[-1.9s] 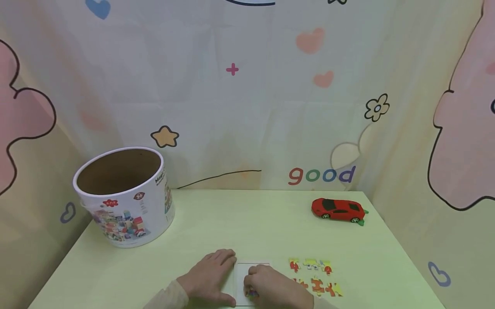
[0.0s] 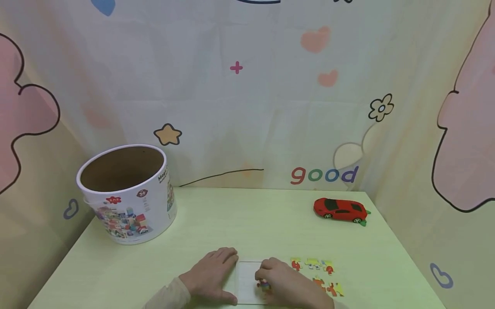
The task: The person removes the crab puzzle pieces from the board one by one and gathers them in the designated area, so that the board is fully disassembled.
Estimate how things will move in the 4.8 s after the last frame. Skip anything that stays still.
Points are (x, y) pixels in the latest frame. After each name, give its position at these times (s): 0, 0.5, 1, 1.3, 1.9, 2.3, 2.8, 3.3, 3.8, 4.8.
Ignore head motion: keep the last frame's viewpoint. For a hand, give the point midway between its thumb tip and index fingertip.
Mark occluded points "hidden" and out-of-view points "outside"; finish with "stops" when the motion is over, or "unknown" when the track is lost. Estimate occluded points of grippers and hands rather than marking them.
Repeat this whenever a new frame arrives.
puzzle piece with purple and red pattern: (264, 285) (271, 282) (280, 280) (286, 281) (299, 280) (305, 282) (311, 283) (317, 285) (319, 286) (325, 295)
right hand: (260, 282) (268, 279) (274, 277) (279, 276) (291, 278) (296, 279) (300, 278) (306, 280) (310, 279) (312, 289)

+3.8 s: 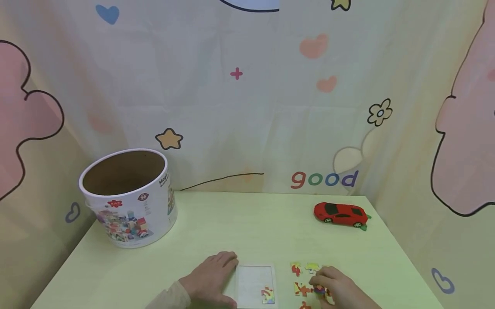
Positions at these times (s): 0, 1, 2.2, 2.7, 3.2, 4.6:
puzzle piece with purple and red pattern: (319, 290) (326, 300) outside hidden hidden hidden
right hand: (310, 283) (312, 294) (319, 306) stops

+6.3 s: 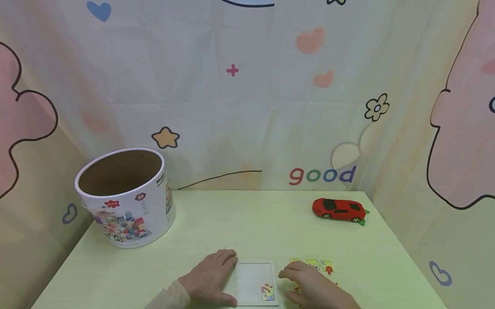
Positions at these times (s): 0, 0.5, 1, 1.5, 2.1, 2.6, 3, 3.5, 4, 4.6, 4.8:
yellow corner puzzle piece with red marks: (268, 293) (268, 293) (268, 293) (267, 292) (267, 291) (267, 289) (267, 291) (268, 291) (270, 289) (279, 286) (283, 285)
right hand: (281, 279) (273, 278) (267, 279) (264, 281) (265, 284) (262, 287) (262, 288) (263, 288) (264, 286) (271, 283) (275, 281)

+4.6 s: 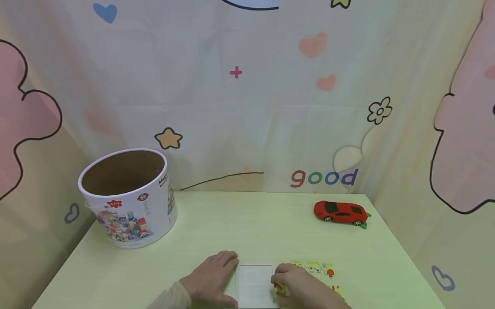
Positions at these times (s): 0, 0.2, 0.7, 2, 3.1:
yellow corner puzzle piece with red marks: (281, 288) (285, 287) (293, 285) (314, 289) (331, 296)
right hand: (272, 285) (277, 283) (285, 282) (303, 283) (319, 290)

